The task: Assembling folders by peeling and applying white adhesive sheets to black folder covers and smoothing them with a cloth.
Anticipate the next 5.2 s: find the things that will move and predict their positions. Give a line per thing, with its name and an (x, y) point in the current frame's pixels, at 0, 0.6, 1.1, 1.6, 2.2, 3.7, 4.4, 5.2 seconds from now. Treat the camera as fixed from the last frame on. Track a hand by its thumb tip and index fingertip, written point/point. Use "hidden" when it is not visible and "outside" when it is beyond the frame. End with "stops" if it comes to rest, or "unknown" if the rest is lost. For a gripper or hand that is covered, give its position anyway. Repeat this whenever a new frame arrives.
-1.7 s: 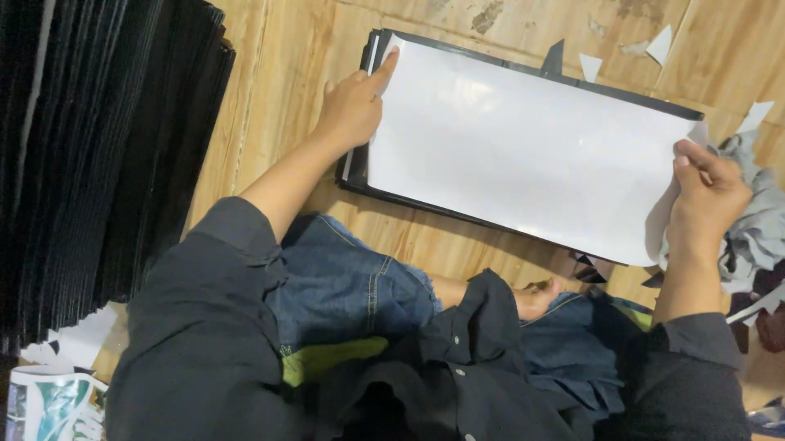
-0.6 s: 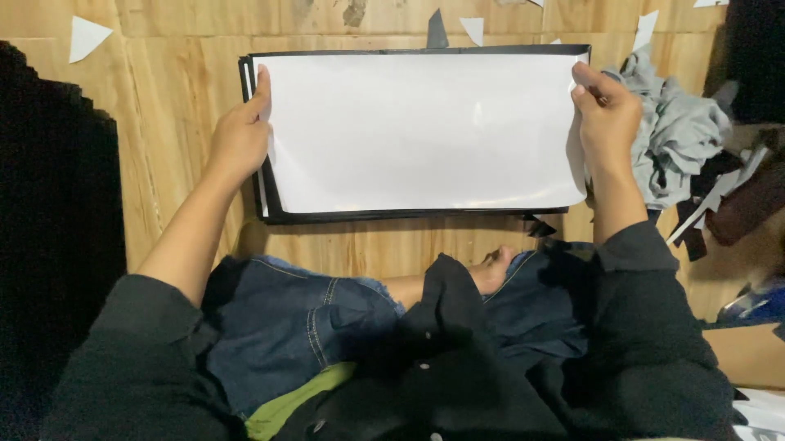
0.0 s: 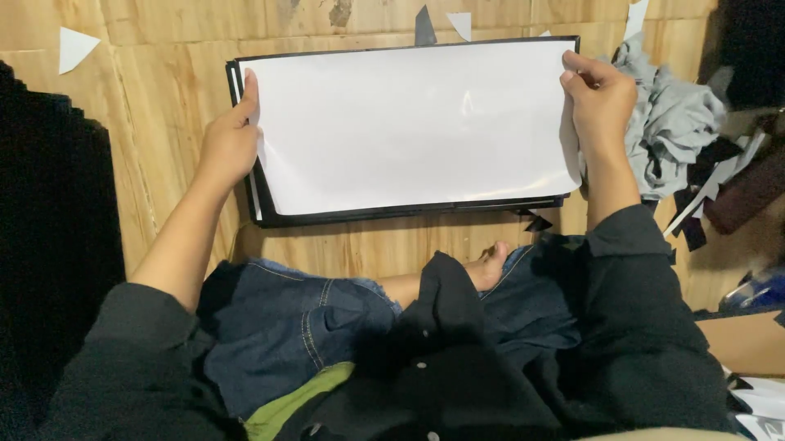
white adhesive sheet: (412, 127) (416, 130) (411, 136) (391, 131) stops
grey cloth: (669, 123) (669, 123) (669, 123) (722, 101) (418, 95) (441, 225) (461, 247) (402, 227)
left hand: (245, 129)/(250, 70) (391, 83)/(380, 37) (291, 118)/(272, 71) (303, 132)/(282, 82) (353, 141)/(339, 91) (350, 137)/(335, 89) (338, 164)/(318, 97) (295, 216)/(273, 140)
right hand: (568, 75)/(568, 56) (398, 96)/(406, 42) (543, 105)/(557, 63) (774, 87)/outside (382, 112)/(378, 85) (445, 203)/(442, 157) (454, 233)/(449, 211) (383, 219)/(376, 201)

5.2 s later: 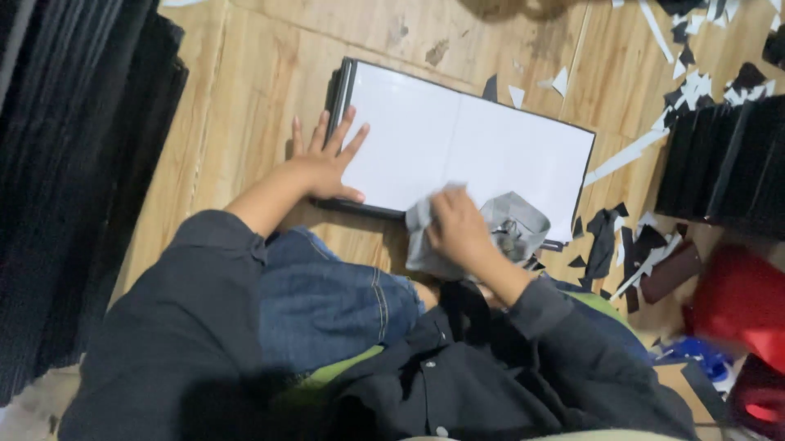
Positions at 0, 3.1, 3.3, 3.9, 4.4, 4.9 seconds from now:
grey cloth: (478, 230) (607, 211) stops
black folder cover with brown lining: (681, 390) (681, 390) (609, 191) (461, 156) (468, 158) (480, 161)
left hand: (364, 203)/(365, 132) (390, 198)/(391, 127) (460, 123)/(455, 119) (357, 110)/(339, 94) (353, 119)/(329, 94) (396, 44)/(390, 38)

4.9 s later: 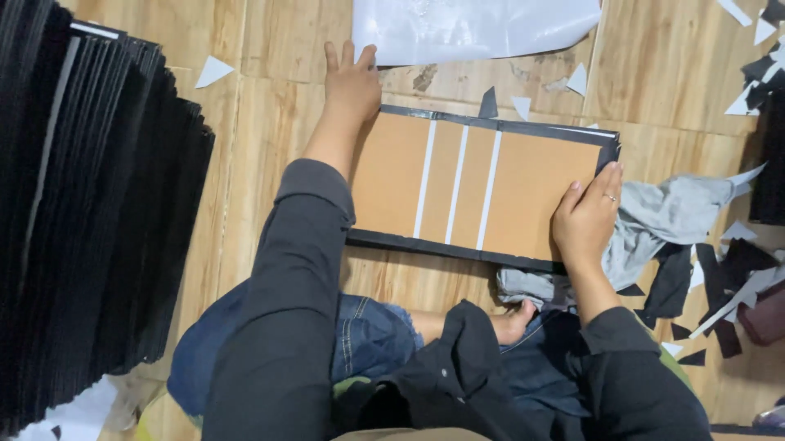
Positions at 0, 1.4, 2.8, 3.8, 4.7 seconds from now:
black folder cover with brown lining: (464, 186) (439, 251) stops
white adhesive sheet: (472, 27) (569, 254) (493, 204) (462, 182) (461, 185)
left hand: (371, 84)/(370, 78) (498, 352)/(504, 345) (282, 119)/(270, 116) (314, 138)/(330, 110) (326, 136)/(333, 115)
right hand: (580, 186)/(614, 164) (655, 195)/(728, 219) (682, 213)/(707, 224) (593, 178)/(599, 157) (596, 178)/(603, 154)

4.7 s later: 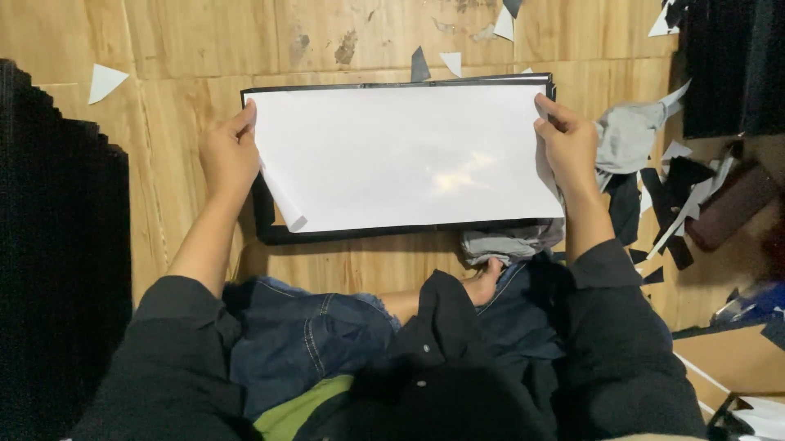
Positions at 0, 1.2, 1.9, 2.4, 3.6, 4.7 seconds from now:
grey cloth: (619, 147) (619, 147) (580, 182) hidden (479, 220) (428, 224)
white adhesive sheet: (407, 156) (399, 157) (389, 158) stops
left hand: (250, 130)/(251, 105) (391, 119)/(384, 76) (314, 196)/(302, 142) (317, 231)/(305, 142) (331, 233)/(305, 139) (329, 236)/(306, 141)
right hand: (539, 123)/(541, 97) (409, 128)/(423, 81) (579, 161)/(623, 127) unknown

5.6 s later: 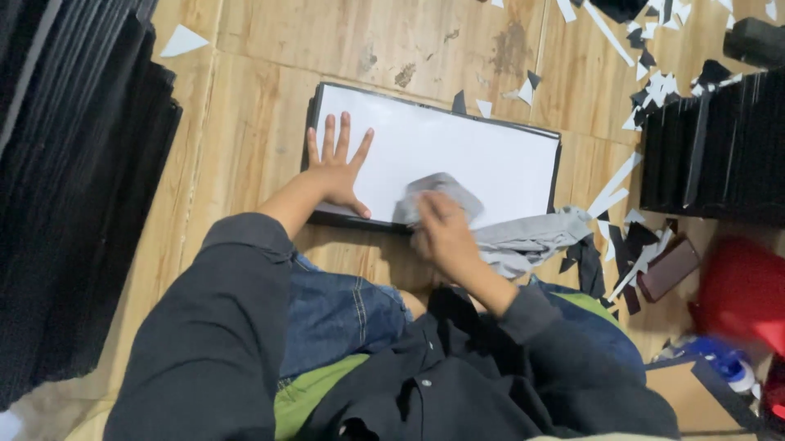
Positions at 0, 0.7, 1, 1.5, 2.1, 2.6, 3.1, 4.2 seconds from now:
grey cloth: (485, 227) (479, 233) (494, 238) (532, 176) (603, 207) (441, 210) (442, 198) (510, 191)
left hand: (371, 218)/(371, 132) (371, 218)/(371, 132) (370, 219)/(372, 133) (373, 217)/(365, 133) (349, 222)/(354, 128) (319, 132)/(319, 119) (344, 196)/(319, 117) (355, 181)/(320, 122)
right hand: (425, 231)/(418, 200) (411, 231)/(407, 217) (415, 222)/(404, 201) (478, 129)/(488, 108) (645, 153)/(639, 153) (354, 181)/(348, 142) (395, 174)/(396, 147) (492, 144)/(497, 119)

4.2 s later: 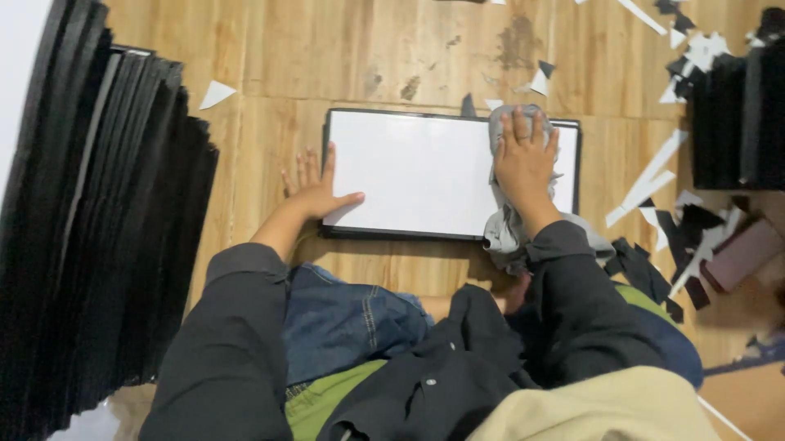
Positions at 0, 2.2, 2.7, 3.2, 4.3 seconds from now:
grey cloth: (521, 190) (616, 198) stops
black folder cover with brown lining: (762, 416) (762, 416) (762, 416) (504, 185) (451, 176)
left hand: (366, 197)/(332, 146) (360, 175)/(332, 142) (359, 181)/(331, 145) (379, 176)/(374, 178) (352, 184)/(319, 164)
right hand: (503, 143)/(505, 118) outside (683, 305)/(679, 277) (436, 334)/(424, 306) (562, 188)/(582, 169)

